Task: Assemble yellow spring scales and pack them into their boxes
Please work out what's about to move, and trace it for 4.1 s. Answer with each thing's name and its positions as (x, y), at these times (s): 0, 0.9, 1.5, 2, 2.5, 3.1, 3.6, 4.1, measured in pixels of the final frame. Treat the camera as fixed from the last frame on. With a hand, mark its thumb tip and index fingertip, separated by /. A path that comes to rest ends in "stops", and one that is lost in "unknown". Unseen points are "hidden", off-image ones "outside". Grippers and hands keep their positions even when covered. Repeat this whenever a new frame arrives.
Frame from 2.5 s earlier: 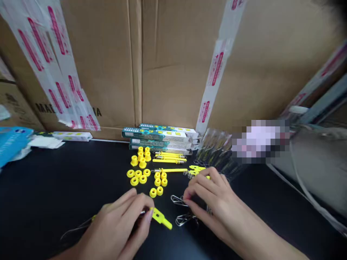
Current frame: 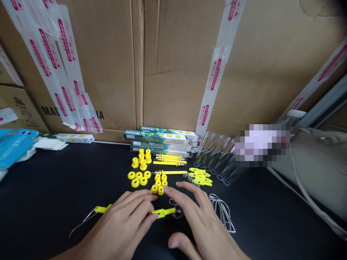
yellow scale rod assembly with wire hook: (154, 213) (155, 217) (152, 214) (148, 215) (144, 215) (149, 222) (151, 228) (150, 226)
small metal coil spring: hidden hidden hidden (198, 183) (177, 222) (168, 225) (168, 228) (170, 229)
left hand: (148, 208)/(159, 211) (146, 210)/(150, 228) (147, 209)/(155, 223) (153, 210)/(153, 221) (146, 212)/(151, 222) (166, 217)/(161, 219) (160, 228)/(152, 237) (163, 231)/(158, 230)

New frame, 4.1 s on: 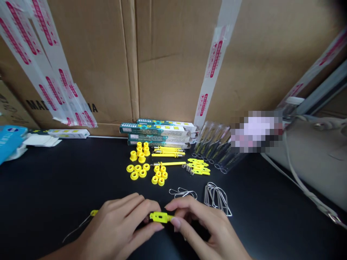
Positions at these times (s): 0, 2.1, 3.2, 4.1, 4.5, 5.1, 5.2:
yellow scale rod assembly with wire hook: (151, 217) (150, 211) (147, 199) (152, 201) (155, 199) (156, 192) (157, 189)
small metal coil spring: (170, 218) (170, 209) (163, 197) (180, 191) (184, 192) (184, 185) (183, 183)
clear plastic scale tube: hidden hidden (208, 182) (189, 188) (188, 190) (189, 183) (189, 181)
left hand: (164, 221)/(158, 220) (152, 209)/(153, 219) (142, 198)/(145, 208) (138, 204)/(151, 194) (143, 199)/(146, 199) (127, 211)/(148, 190) (129, 209)/(151, 193)

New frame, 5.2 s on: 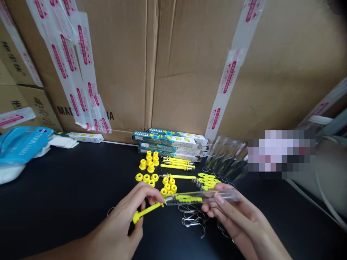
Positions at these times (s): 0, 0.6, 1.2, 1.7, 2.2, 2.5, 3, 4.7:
yellow scale rod assembly with wire hook: (166, 202) (170, 221) (172, 222) (180, 201) (187, 213) (191, 204) (193, 205) (184, 210)
small metal coil spring: (195, 199) (203, 216) (206, 224) hidden hidden hidden hidden hidden
clear plastic scale tube: (202, 198) (186, 219) (177, 222) (194, 203) (187, 213) (192, 204) (192, 206) (190, 213)
left hand: (136, 220)/(160, 206) (134, 238)/(165, 208) (131, 240)/(154, 200) (130, 210)/(145, 185) (149, 237)/(161, 192) (152, 194)/(164, 188) (156, 192)/(163, 199) (145, 183)/(134, 213)
right hand: (215, 194)/(212, 190) (204, 215)/(203, 208) (184, 224)/(184, 217) (203, 203)/(198, 196) (195, 217)/(195, 210) (201, 205)/(204, 194) (201, 202)/(204, 201) (221, 211)/(221, 234)

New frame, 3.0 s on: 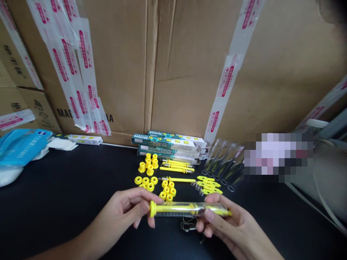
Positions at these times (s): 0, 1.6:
yellow scale rod assembly with wire hook: (192, 209) (183, 214)
left hand: (155, 196)/(162, 203) (144, 186)/(132, 216)
right hand: (200, 206)/(204, 204) (221, 215)/(220, 238)

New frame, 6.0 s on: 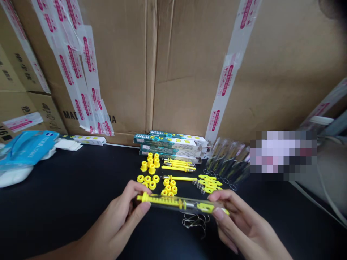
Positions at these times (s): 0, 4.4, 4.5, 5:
yellow scale rod assembly with wire hook: (183, 204) (162, 224) stops
clear plastic scale tube: (185, 205) (163, 224) stops
left hand: (145, 198)/(147, 201) (158, 213)/(159, 222) (160, 217)/(159, 222) (160, 218)/(160, 222)
right hand: (212, 201)/(205, 203) (197, 225)/(197, 224) (198, 224)/(197, 224) (196, 224)/(193, 220)

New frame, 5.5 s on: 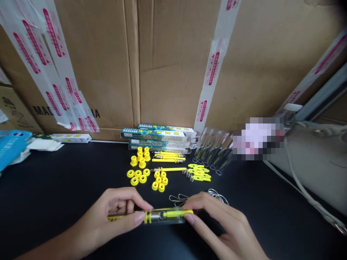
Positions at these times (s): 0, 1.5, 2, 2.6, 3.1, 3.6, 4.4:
yellow scale rod assembly with wire hook: (150, 217) (152, 217) (152, 213) (148, 204) (147, 207) (149, 213) (150, 217)
small metal coil spring: hidden (187, 217) (186, 211) (179, 200) hidden hidden hidden
clear plastic scale tube: (150, 217) (151, 217) (150, 214) (143, 205) (143, 208) (145, 214) (146, 218)
yellow flanged end cap: hidden (141, 159) (193, 186) (193, 202) (189, 201) (186, 207) (186, 212)
left hand: (148, 212)/(149, 215) (150, 216)/(145, 217) (151, 209)/(148, 215) (145, 209)/(146, 202) (143, 211)/(145, 208) (143, 215)/(145, 217) (142, 217)/(146, 220)
right hand: (188, 214)/(184, 216) (138, 161)/(146, 160) (190, 186)/(190, 184) (185, 208)/(186, 200) (191, 203)/(190, 195) (184, 213)/(187, 200) (184, 219)/(186, 207)

